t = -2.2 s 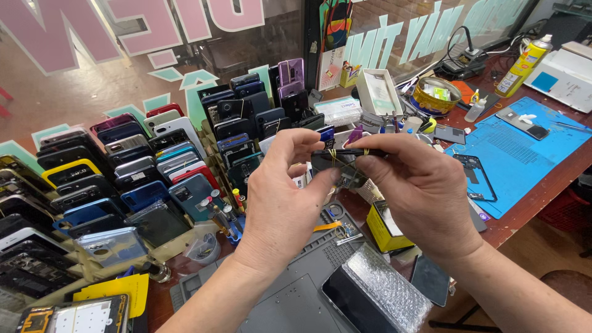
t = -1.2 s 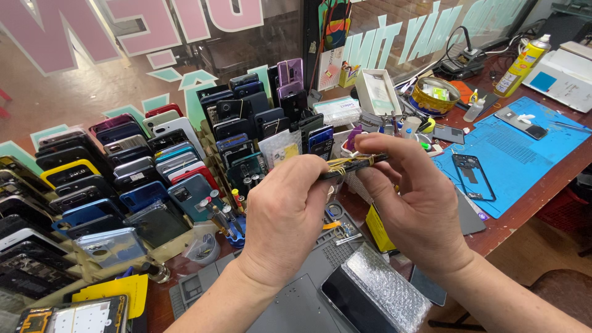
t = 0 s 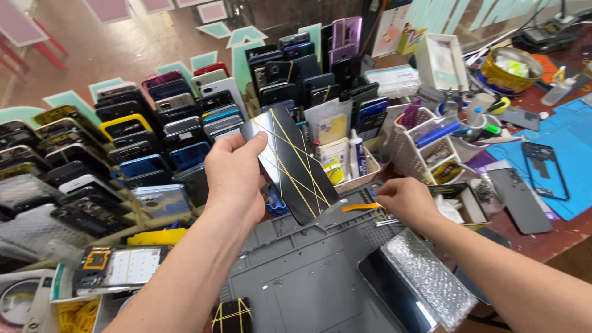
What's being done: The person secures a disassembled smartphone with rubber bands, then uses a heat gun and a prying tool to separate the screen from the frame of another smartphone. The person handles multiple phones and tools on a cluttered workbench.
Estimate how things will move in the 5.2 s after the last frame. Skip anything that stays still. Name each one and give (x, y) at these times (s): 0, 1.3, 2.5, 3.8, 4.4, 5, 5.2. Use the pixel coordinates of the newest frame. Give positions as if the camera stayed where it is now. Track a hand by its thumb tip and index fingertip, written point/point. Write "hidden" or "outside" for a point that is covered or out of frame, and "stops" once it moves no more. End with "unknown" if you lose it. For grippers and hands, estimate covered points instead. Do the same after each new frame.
black smartphone with open back, wrapped in rubber bands: (290, 165) (343, 189) (370, 225) (454, 112) (443, 107) stops
yellow rubber band: hidden (397, 128) (420, 196) (518, 111) (501, 132) hidden hidden
left hand: (261, 134)/(259, 135) (363, 141)/(365, 138) (405, 177)/(416, 178) (411, 136)/(453, 95) (430, 156)/(471, 114) stops
right hand: (377, 199)/(379, 197) (398, 143)/(397, 129) (421, 138)/(407, 128) (526, 122)/(560, 100) (513, 147)/(544, 125) (490, 160)/(528, 132) (489, 158)/(520, 139)

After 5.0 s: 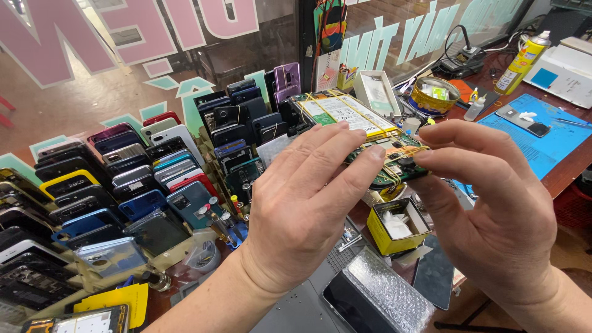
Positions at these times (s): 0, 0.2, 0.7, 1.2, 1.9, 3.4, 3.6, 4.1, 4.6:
black smartphone with open back, wrapped in rubber bands: (359, 137) (361, 137) (361, 150) (357, 151) (356, 157) (340, 216) (340, 215) (332, 211) (323, 215)
left hand: (357, 183)/(376, 146) (357, 186)/(375, 145) (353, 186)/(371, 152) (347, 182)/(366, 155) (343, 181)/(366, 156) (323, 145)/(335, 135) (317, 136)/(336, 139) (327, 158)/(335, 140) (323, 153)/(332, 146)
right hand: (409, 179)/(429, 153) (409, 177)/(425, 159) (405, 188)/(415, 157) (402, 187)/(403, 163) (397, 186)/(403, 163) (382, 154)/(369, 148) (384, 154)/(369, 149) (382, 151)/(364, 148) (372, 161)/(357, 151)

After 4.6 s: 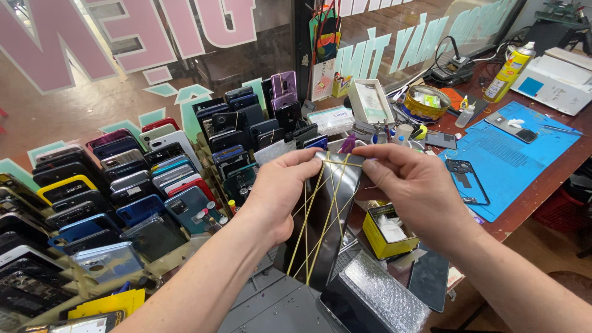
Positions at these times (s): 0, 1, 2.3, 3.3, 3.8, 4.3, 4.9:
black smartphone with open back, wrapped in rubber bands: (320, 218) (245, 229) (347, 210) (331, 218) (275, 212) (290, 203) (284, 221)
yellow rubber band: (339, 163) (251, 180) (343, 163) (321, 175) (246, 184) (252, 190) (267, 260)
yellow rubber band: hidden hidden (339, 193) (345, 202) (334, 257) stops
left hand: (320, 158)/(328, 152) outside (334, 192)/(337, 193) (316, 206)/(309, 191) (255, 206)/(254, 201) (276, 204)/(272, 191) (274, 216)/(285, 213)
right hand: (367, 166)/(352, 156) (243, 222)/(236, 215) (347, 208)/(356, 176) (358, 205)/(351, 211) (345, 249)/(350, 253) (337, 198)/(321, 201) (336, 241)/(341, 237)

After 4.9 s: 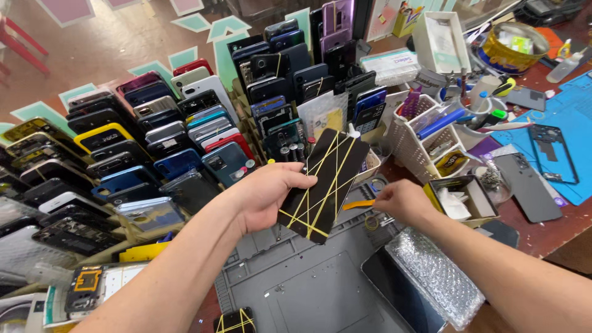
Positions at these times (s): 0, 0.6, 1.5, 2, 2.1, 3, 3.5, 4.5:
black smartphone with open back, wrapped in rubber bands: (324, 186) (326, 177) (382, 164) (388, 198) (375, 196) (400, 207) (354, 177) (349, 191)
yellow rubber band: (303, 224) (317, 218) (347, 223) (319, 234) (329, 227) (336, 239) (343, 214) hidden
yellow rubber band: (372, 222) hidden hidden (498, 88) (450, 167) hidden hidden hidden
left hand: (312, 179)/(325, 177) (323, 168)/(332, 166) (368, 145)/(386, 152) (384, 184)/(392, 184) (382, 172)/(389, 169) (398, 185)/(411, 188) (352, 161)/(362, 164) (343, 188)/(341, 149)
right hand: (372, 207)/(378, 203) (383, 209)/(383, 204) (399, 164)/(391, 163) outside/(444, 103) (545, 143)/(433, 148) outside/(469, 49) (465, 109)/(450, 102) (354, 185)/(354, 182)

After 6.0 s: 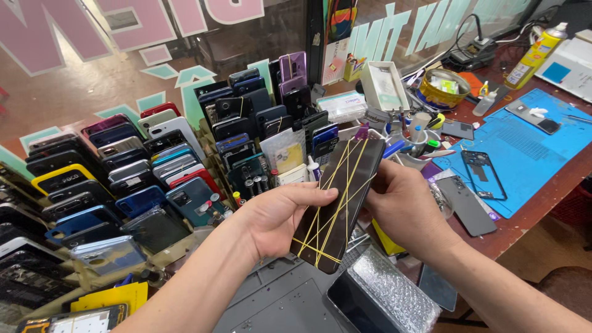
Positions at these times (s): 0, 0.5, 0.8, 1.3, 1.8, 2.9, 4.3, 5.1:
black smartphone with open back, wrapped in rubber bands: (339, 203) (332, 218) (339, 222) (328, 166) (352, 222) (360, 197) (391, 234) (367, 241)
yellow rubber band: (316, 251) (280, 257) (296, 257) (293, 229) (318, 254) (352, 253) (421, 286) (391, 286)
yellow rubber band: hidden (384, 204) (376, 228) (361, 185) hidden (358, 195) (384, 224) (358, 231)
left hand: (330, 191)/(343, 192) (325, 203)/(342, 207) (337, 212)/(345, 210) (309, 145)/(331, 147) (358, 198)/(360, 203) (350, 162)/(360, 160) (348, 186)/(344, 171) (326, 198)/(324, 188)
right hand: (353, 186)/(345, 184) (428, 133)/(402, 139) (458, 168)/(369, 171) (416, 189)/(395, 208) (422, 146)/(375, 99) (393, 184)/(379, 174) (370, 158)/(363, 164) (345, 172)/(340, 184)

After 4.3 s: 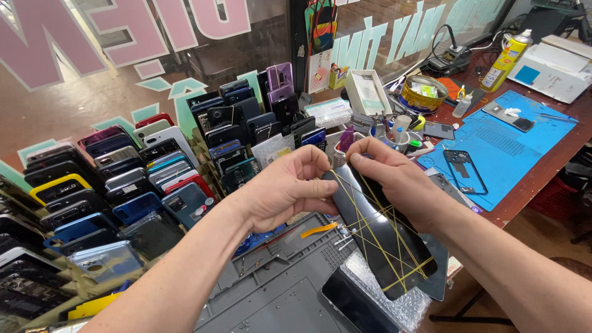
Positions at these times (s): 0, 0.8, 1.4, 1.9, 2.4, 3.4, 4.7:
black smartphone with open back, wrapped in rubber bands: (379, 228) (358, 238) (358, 225) (358, 227) (342, 208) (340, 172) (344, 181)
yellow rubber band: (409, 275) (383, 279) (376, 270) (375, 271) (354, 254) hidden hidden
yellow rubber band: (372, 218) (349, 229) (352, 215) (352, 217) (339, 205) hidden (344, 183)
left hand: (336, 183)/(332, 170) (317, 198)/(315, 189) (323, 181)/(320, 172) (322, 182)/(321, 174) (316, 169)/(316, 159) (330, 178)/(324, 168) (323, 164)/(333, 165)
right hand: (355, 157)/(350, 163) (334, 173)/(330, 185) (350, 146)/(342, 168) (347, 145)/(338, 169) (352, 134)/(334, 149) (351, 180)/(348, 164) (365, 162)/(353, 168)

